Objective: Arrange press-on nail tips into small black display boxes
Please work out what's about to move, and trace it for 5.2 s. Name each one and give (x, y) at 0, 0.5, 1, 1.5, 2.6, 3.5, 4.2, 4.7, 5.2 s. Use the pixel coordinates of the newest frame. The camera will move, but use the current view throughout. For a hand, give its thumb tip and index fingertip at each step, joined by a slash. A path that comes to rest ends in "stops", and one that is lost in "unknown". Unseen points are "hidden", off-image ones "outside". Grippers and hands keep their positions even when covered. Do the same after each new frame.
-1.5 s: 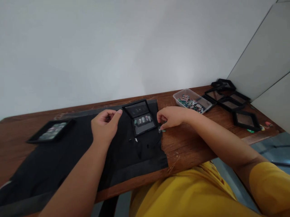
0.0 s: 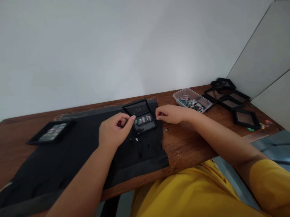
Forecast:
dark patterned press-on nail tip: (157, 118) (148, 123) (144, 120) (143, 120) (144, 122) (143, 124) (142, 126) (136, 126) (137, 128)
left hand: (133, 117)/(129, 120) (147, 124)/(146, 122) (142, 120)/(143, 123) (141, 124)/(142, 126) (142, 126)/(144, 126) (142, 127)/(142, 125) (147, 128)/(145, 122) (136, 126)/(135, 120) (139, 130)/(137, 125)
right hand: (158, 118)/(159, 120) (148, 123)/(150, 126) (148, 121)/(144, 118) (146, 123)/(137, 118) (141, 120)/(138, 113) (141, 122)/(139, 114) (140, 126)/(138, 116) (141, 109)/(144, 105) (143, 107)/(144, 107)

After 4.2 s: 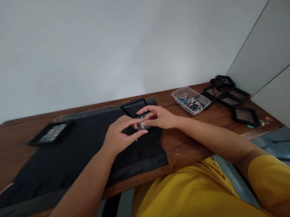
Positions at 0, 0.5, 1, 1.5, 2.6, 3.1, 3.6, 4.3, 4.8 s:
dark patterned press-on nail tip: (141, 125) (135, 125) (136, 127) (135, 125) (135, 126) (135, 126) hidden hidden hidden
gray patterned press-on nail tip: hidden hidden hidden hidden hidden (163, 124) (143, 120) (139, 126) (139, 124)
left hand: (146, 127)/(144, 121) (135, 125)/(134, 119) (138, 129)/(136, 124) (136, 127)/(135, 123) (137, 129)/(134, 123) (131, 124)/(133, 121) (138, 123)/(139, 122) (142, 127)/(140, 125) (140, 125)/(139, 125)
right hand: (139, 126)/(136, 115) (140, 109)/(143, 104) (141, 107)/(142, 106) (144, 104)/(145, 104) (166, 124)/(164, 121) (163, 125)/(166, 125) (146, 122)/(145, 122) (141, 126)/(137, 127) (139, 124)/(138, 124)

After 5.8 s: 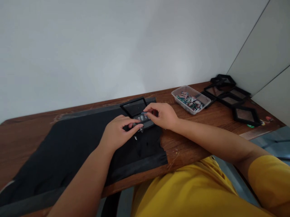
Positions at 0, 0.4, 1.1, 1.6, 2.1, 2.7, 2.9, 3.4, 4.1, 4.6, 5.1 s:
left hand: (141, 123)/(141, 123) (144, 129)/(142, 128) (141, 124)/(140, 127) (142, 126)/(138, 128) (138, 126)/(141, 128) (138, 128)/(143, 127) (138, 127)/(143, 125) (142, 129)/(144, 129) (138, 126)/(139, 128) (129, 126)/(129, 122) (132, 127)/(132, 124)
right hand: (147, 114)/(143, 113) (147, 115)/(142, 114) (146, 116)/(142, 116) (145, 117)/(142, 117) (146, 118)/(141, 118) (146, 118)/(141, 118) (146, 118)/(142, 119) (146, 119)/(141, 119) (147, 119)/(142, 120) (148, 121)/(143, 121) (150, 123)/(145, 123)

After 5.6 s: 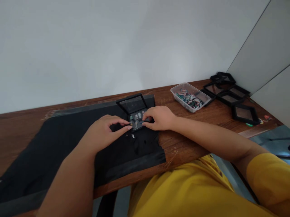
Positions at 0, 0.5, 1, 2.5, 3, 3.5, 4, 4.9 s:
teal press-on nail tip: hidden hidden hidden hidden hidden (142, 120) (137, 115) (133, 118)
left hand: (130, 125)/(129, 125) (130, 125)/(131, 123) (131, 126)/(130, 124) (133, 126)/(132, 123) (132, 127)/(132, 123) (133, 126)/(132, 123) (133, 122)/(133, 118) (133, 119)/(135, 117)
right hand: (143, 123)/(144, 121) (144, 122)/(146, 123) (144, 123)/(143, 121) (143, 124)/(143, 120) (143, 124)/(143, 120) (141, 121)/(145, 120) (129, 115)/(140, 115) (128, 119)/(137, 119)

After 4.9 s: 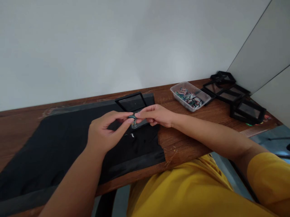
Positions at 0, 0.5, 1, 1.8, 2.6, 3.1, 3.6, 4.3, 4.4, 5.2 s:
teal press-on nail tip: (133, 117) (133, 117) (126, 113) (124, 113) (125, 113) (127, 114) stops
left hand: (132, 118)/(134, 116) (132, 118)/(132, 117) (123, 114)/(123, 113) (121, 112)/(120, 113) (122, 113)/(121, 114) (124, 115)/(123, 116) stops
right hand: (127, 117)/(137, 118) (128, 117)/(136, 118) (141, 109)/(143, 111) (141, 128)/(145, 122) (141, 126)/(142, 117) (142, 126)/(142, 116) (142, 126)/(141, 115) (138, 121)/(138, 116) (138, 120)/(138, 116) (137, 123)/(137, 113)

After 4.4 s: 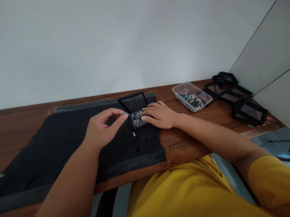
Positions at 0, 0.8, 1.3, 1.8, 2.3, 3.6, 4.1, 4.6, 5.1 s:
teal press-on nail tip: (129, 115) (129, 115) (129, 114) (132, 119) (135, 122) (138, 122) (141, 121) stops
left hand: (126, 114)/(125, 116) (126, 115)/(127, 116) (126, 115)/(127, 116) (132, 118)/(131, 122) (135, 118)/(134, 122) (134, 124)/(129, 125) (134, 124)/(131, 123) (118, 108)/(120, 114) (118, 108)/(119, 115)
right hand: (140, 119)/(139, 115) (139, 122)/(139, 113) (139, 123)/(140, 113) (136, 125)/(126, 115) (133, 127)/(131, 117) (140, 122)/(141, 117) (151, 101)/(154, 105) (166, 128)/(162, 125) (170, 128)/(164, 127)

